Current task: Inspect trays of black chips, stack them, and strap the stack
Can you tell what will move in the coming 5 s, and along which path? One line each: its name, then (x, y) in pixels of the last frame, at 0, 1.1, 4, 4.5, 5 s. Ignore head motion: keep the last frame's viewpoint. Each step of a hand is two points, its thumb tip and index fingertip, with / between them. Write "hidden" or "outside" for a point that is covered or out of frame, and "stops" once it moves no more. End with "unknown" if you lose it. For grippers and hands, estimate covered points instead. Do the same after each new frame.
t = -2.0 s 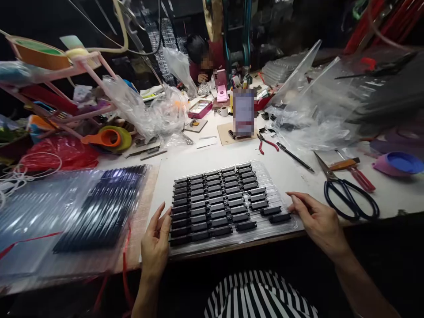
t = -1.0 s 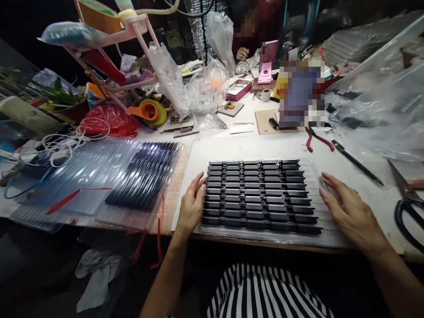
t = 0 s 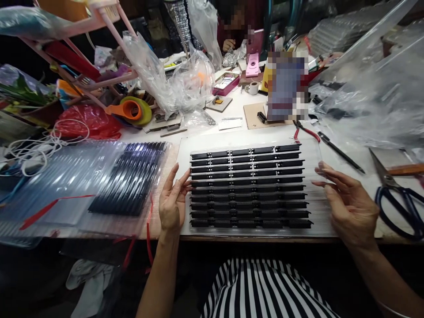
clear tray of black chips: (252, 188) (247, 190) (266, 203) stops
empty clear ribbed plastic tray: hidden hidden hidden (222, 171) (247, 193)

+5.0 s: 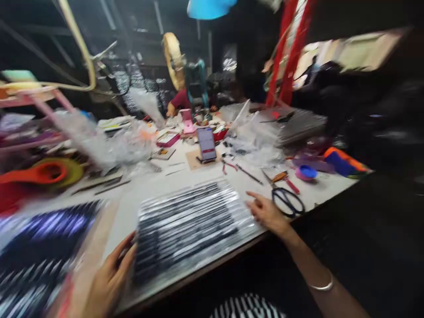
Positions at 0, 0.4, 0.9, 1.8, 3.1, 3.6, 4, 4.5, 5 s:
clear tray of black chips: (189, 230) (193, 228) (188, 224) (200, 226) (182, 225) (197, 237) (194, 226) stops
empty clear ribbed plastic tray: (192, 225) (198, 223) (197, 222) (200, 226) (180, 225) (198, 236) (197, 224) (197, 221) (229, 152)
left hand: (140, 246)/(139, 235) (156, 233)/(150, 219) (135, 236)/(138, 222) (192, 218)/(185, 200) (90, 246)/(102, 248) (136, 255)/(126, 245) (133, 256)/(136, 242) (136, 261)/(137, 243) (104, 264)/(112, 252)
right hand: (246, 203)/(245, 194) (233, 203)/(228, 195) (233, 195)/(226, 187) (199, 229)/(193, 206) (241, 191)/(236, 189) (237, 206)/(236, 201) (233, 202)/(231, 193) (235, 194)/(230, 185) (261, 183)/(252, 177)

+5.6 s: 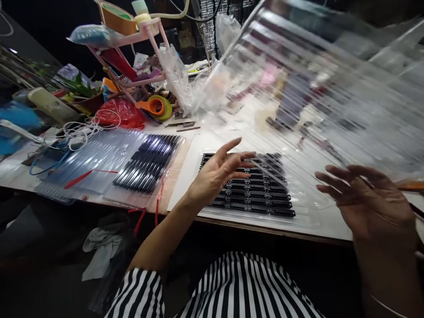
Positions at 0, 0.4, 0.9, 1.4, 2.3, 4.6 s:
empty clear ribbed plastic tray: (311, 97) (331, 81) (300, 79) (299, 90) (250, 181) (247, 181)
left hand: (239, 155)/(245, 144) (198, 124)/(206, 135) (249, 151)/(243, 149) (232, 154)/(230, 154) (194, 184)/(193, 178) (196, 156)/(196, 166)
right hand: (354, 178)/(356, 167) (405, 146)/(411, 123) (335, 153)/(329, 134) (299, 153)/(294, 149) (308, 194)/(305, 176) (304, 163)/(308, 176)

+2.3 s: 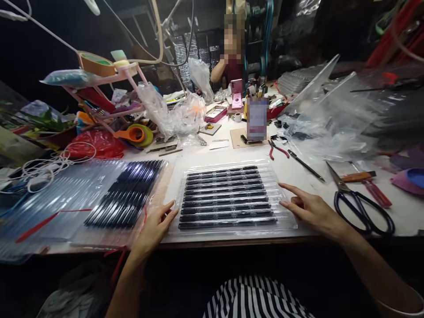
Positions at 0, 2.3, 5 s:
clear tray of black chips: (231, 198) (229, 196) outside
empty clear ribbed plastic tray: (233, 196) (231, 196) outside
left hand: (179, 208)/(179, 202) (179, 180)/(181, 189) outside
right hand: (282, 199)/(278, 184) (274, 172)/(281, 183) outside

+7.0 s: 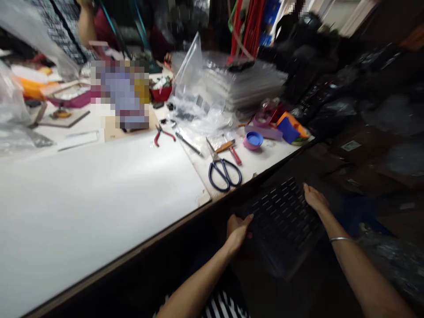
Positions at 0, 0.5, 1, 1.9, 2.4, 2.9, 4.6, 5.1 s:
clear tray of black chips: (282, 221) (280, 217) (279, 216) (292, 220) (300, 223) (317, 247) hidden hidden
empty clear ribbed plastic tray: (282, 221) (280, 217) (279, 216) (292, 220) (300, 223) (317, 247) hidden hidden
left hand: (253, 214)/(246, 215) (249, 209)/(245, 208) (248, 206)/(248, 215) unknown

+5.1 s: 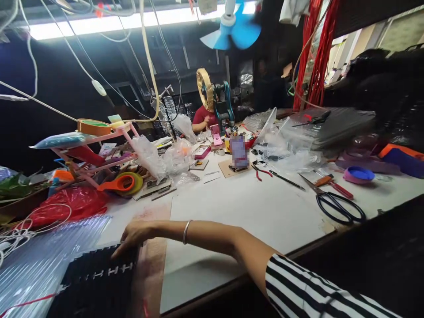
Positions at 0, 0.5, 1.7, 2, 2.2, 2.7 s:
clear tray of black chips: (96, 283) (206, 260) (247, 222) (251, 217) (251, 217) (247, 221)
empty clear ribbed plastic tray: (96, 281) (207, 257) (246, 217) (254, 207) (152, 197) (152, 236)
right hand: (113, 262)/(127, 251) (250, 214)/(252, 221) (285, 210)/(277, 197) (294, 201)/(286, 185) (295, 200)/(288, 182) (290, 208)/(282, 200)

